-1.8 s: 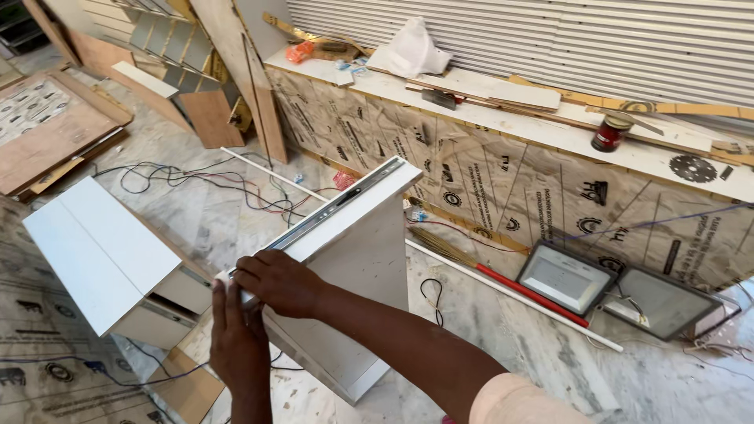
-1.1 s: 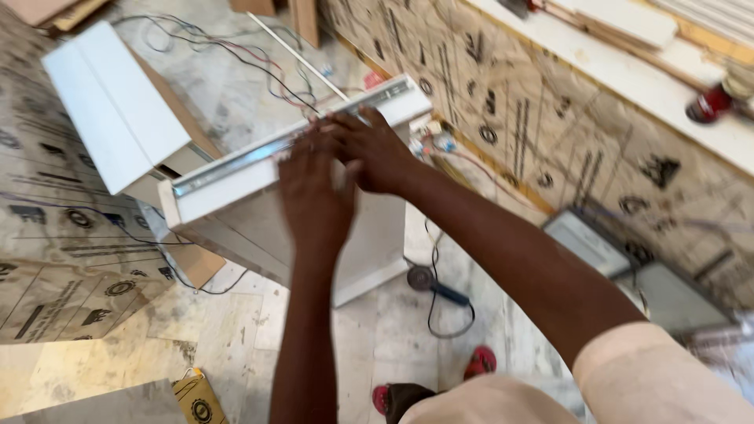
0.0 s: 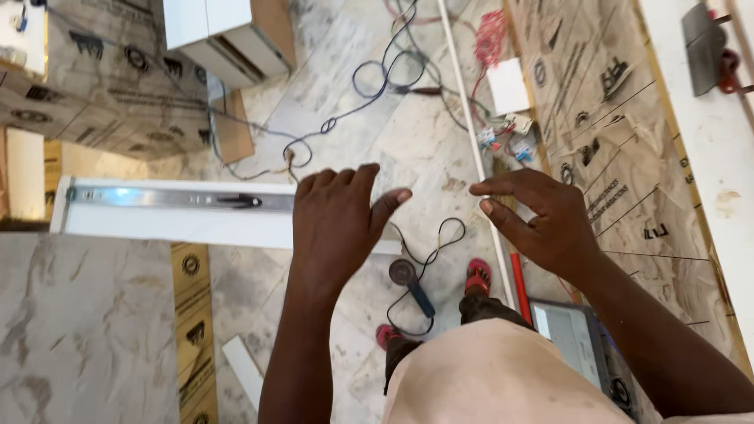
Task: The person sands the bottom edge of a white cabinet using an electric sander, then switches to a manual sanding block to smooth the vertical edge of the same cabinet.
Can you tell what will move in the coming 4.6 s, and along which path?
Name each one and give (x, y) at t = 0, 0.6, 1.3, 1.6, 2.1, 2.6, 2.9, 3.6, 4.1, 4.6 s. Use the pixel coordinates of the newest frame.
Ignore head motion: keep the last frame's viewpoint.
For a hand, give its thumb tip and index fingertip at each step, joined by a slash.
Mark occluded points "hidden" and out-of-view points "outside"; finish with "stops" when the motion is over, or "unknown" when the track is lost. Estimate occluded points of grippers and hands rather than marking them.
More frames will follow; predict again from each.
white drawer with metal slide rail: (230, 218) (266, 170) (242, 161) (204, 159) (247, 242) (239, 275) (250, 297) (216, 296) (247, 253) (278, 253)
metal hand plane with red knob and handle: (709, 49) (709, 49) (619, 31) (547, 61) (484, 265) (325, 420) outside (122, 404) (205, 302) (234, 294)
left hand: (405, 190)/(372, 173) (374, 126)/(348, 152) (355, 140)/(338, 154) (393, 130)/(369, 141) (414, 216)/(386, 182) (241, 271)/(219, 203) (185, 289)/(155, 224) (153, 306)/(101, 241) (172, 275)/(163, 223) (209, 255)/(214, 211)
right hand: (483, 207)/(479, 189) (540, 115)/(543, 101) (600, 62)/(637, 51) (561, 80)/(551, 79) (528, 260)/(511, 214) (423, 365)/(394, 317) (382, 423)/(352, 380) (235, 361)/(258, 321) (270, 296)/(289, 263) (276, 265)/(279, 245)

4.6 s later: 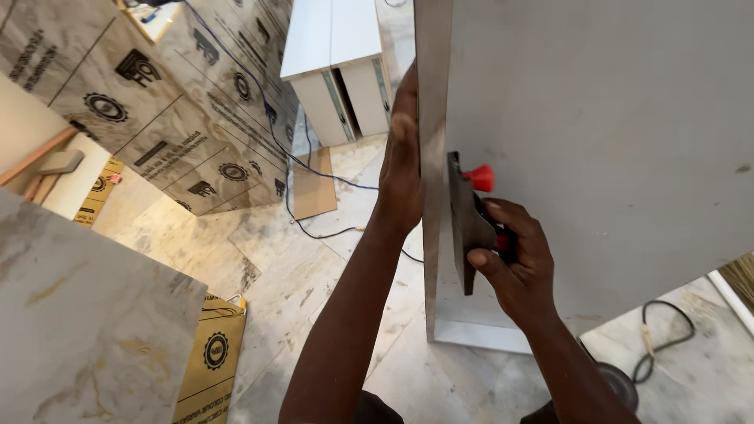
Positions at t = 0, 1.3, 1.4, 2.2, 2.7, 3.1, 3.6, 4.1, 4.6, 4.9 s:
white drawer with metal slide rail: (577, 159) (601, 188) (611, 182) (655, 112) (651, 115) (655, 98) outside (682, 8) (673, 40) (625, 85)
metal hand plane with red knob and handle: (471, 221) (459, 106) (467, 59) (464, 135) (469, 54) (458, 100) (441, 41) outside outside (443, 275)
left hand: (396, 123)/(417, 59) (397, 147)/(411, 98) (395, 151)/(398, 96) (397, 166)/(410, 105) (399, 166)/(410, 109) (397, 154)/(409, 97) (387, 144)/(400, 89) (388, 153)/(400, 99) (388, 154)/(402, 102) (392, 156)/(407, 104)
right hand: (474, 256)/(492, 208) (452, 156)/(512, 63) (462, 118)/(534, 7) (456, 142)/(525, 12) (468, 81)/outside (456, 95)/outside (436, 47)/outside outside (446, 53)/outside (437, 265)/(464, 214)

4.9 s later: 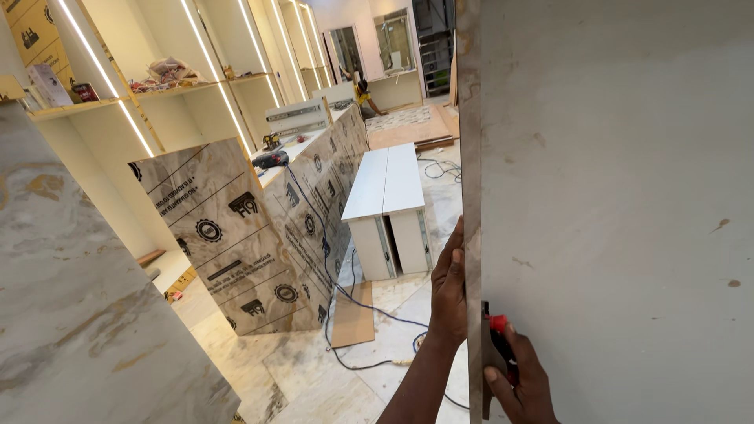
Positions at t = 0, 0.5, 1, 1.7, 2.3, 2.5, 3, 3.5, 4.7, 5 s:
white drawer with metal slide rail: (613, 212) (612, 241) (617, 230) (630, 195) (629, 191) (631, 214) (591, 287) (581, 301) (585, 294) (588, 282)
metal hand plane with red knob and handle: (494, 357) (494, 331) (497, 174) (496, 242) (500, 118) (499, 160) (485, 400) (496, 277) (492, 307) (491, 329)
left hand: (455, 250)/(465, 219) (458, 253)/(468, 222) (457, 253)/(467, 222) (454, 248)/(465, 219) (456, 251)/(463, 221) (455, 249)/(463, 220) (453, 286)/(473, 264) (455, 302)/(483, 304) stops
right hand: (486, 357)/(509, 311) (484, 338)/(510, 294) (497, 207)/(529, 155) (487, 235)/(518, 179) (493, 134)/(531, 52) (490, 191)/(533, 121) (479, 416)/(503, 377) (490, 313)/(525, 269) (479, 323)/(514, 281) (476, 344)/(505, 301)

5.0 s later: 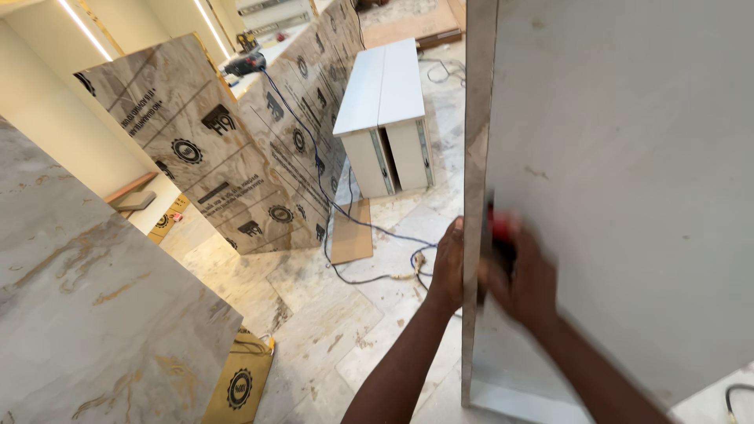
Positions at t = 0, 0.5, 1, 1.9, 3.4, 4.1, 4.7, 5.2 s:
white drawer with metal slide rail: (613, 194) (629, 186) (633, 168) (637, 175) (679, 133) (620, 251) (597, 281) (607, 269)
metal hand plane with red knob and handle: (494, 250) (523, 84) (515, 94) (493, 291) (529, 84) (509, 409) outside outside
left hand: (456, 222)/(484, 223) (460, 228)/(487, 228) (458, 229)/(487, 229) (459, 227)/(485, 229) (470, 226)/(500, 230) (464, 254)/(487, 245) (462, 273)/(482, 256) (479, 299)/(479, 252)
right hand: (476, 266)/(512, 219) (506, 146)/(570, 72) (498, 145)/(557, 73) (472, 290)/(509, 238) (511, 107)/(577, 18) (511, 390)/(520, 360) (549, 413)/(512, 412) (534, 423)/outside

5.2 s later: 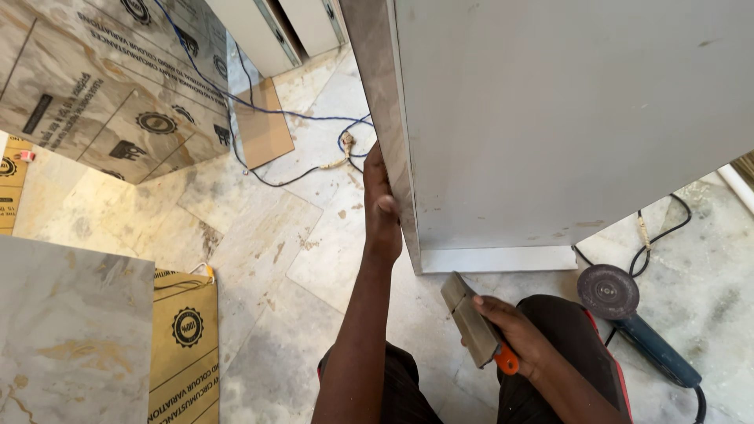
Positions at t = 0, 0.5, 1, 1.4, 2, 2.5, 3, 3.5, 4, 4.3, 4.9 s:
white drawer with metal slide rail: (542, 124) (524, 144) (481, 171) (509, 143) (546, 95) (536, 75) (505, 85) (499, 114) (512, 84) (517, 120) (495, 85)
metal hand plane with red knob and handle: (475, 322) (456, 295) (439, 316) (454, 305) (473, 282) (431, 151) (425, 173) (442, 107) (425, 183) (463, 45) (422, 233)
left hand: (391, 204)/(389, 138) (440, 199)/(394, 153) (447, 208)/(394, 162) (455, 223)/(403, 154) (391, 206)/(394, 141) (363, 142)/(377, 83) (363, 143)/(399, 104) (369, 138)/(403, 108) (371, 136)/(403, 111) (373, 133)/(403, 106) (359, 122)/(397, 96)
right hand: (478, 298)/(465, 306) (467, 276)/(456, 276) (444, 316)/(432, 304) (463, 313)/(456, 293) (503, 261)/(474, 250) (467, 152)/(479, 110) (407, 190)/(471, 124) (419, 151)/(521, 63) (413, 192)/(475, 143) (411, 107)/(510, 28) (418, 220)/(453, 192)

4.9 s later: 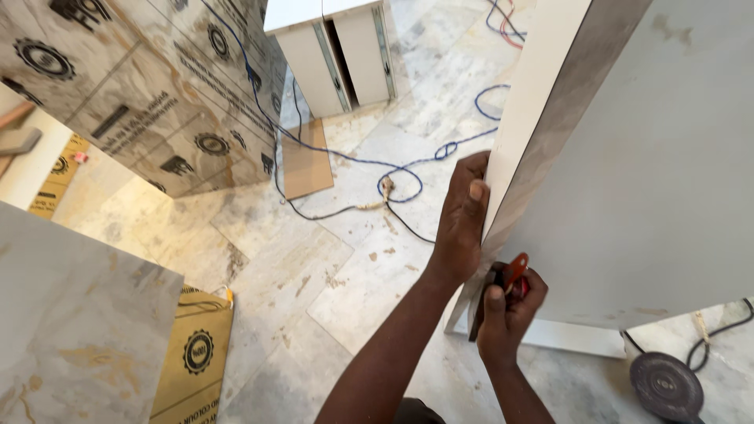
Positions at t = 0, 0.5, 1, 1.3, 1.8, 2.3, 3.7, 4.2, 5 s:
white drawer with metal slide rail: (619, 171) (670, 157) (683, 138) (712, 129) (726, 144) outside outside (716, 138) (637, 190)
metal hand plane with red knob and handle: (492, 297) outside (503, 280) (606, 80) (595, 156) outside (606, 94) (523, 246) (503, 283)
left hand: (474, 184)/(500, 163) (472, 184)/(494, 169) (472, 181)/(497, 167) (473, 183)/(498, 168) (479, 184)/(505, 170) (499, 54)/(531, 51) outside outside (476, 187)/(507, 152)
right hand: (493, 283)/(525, 259) outside (506, 262)/(537, 241) (618, 83)/(685, 41) (599, 161)/(667, 110) outside (621, 57)/(678, 38) (528, 219)/(562, 202) (494, 286)/(520, 255)

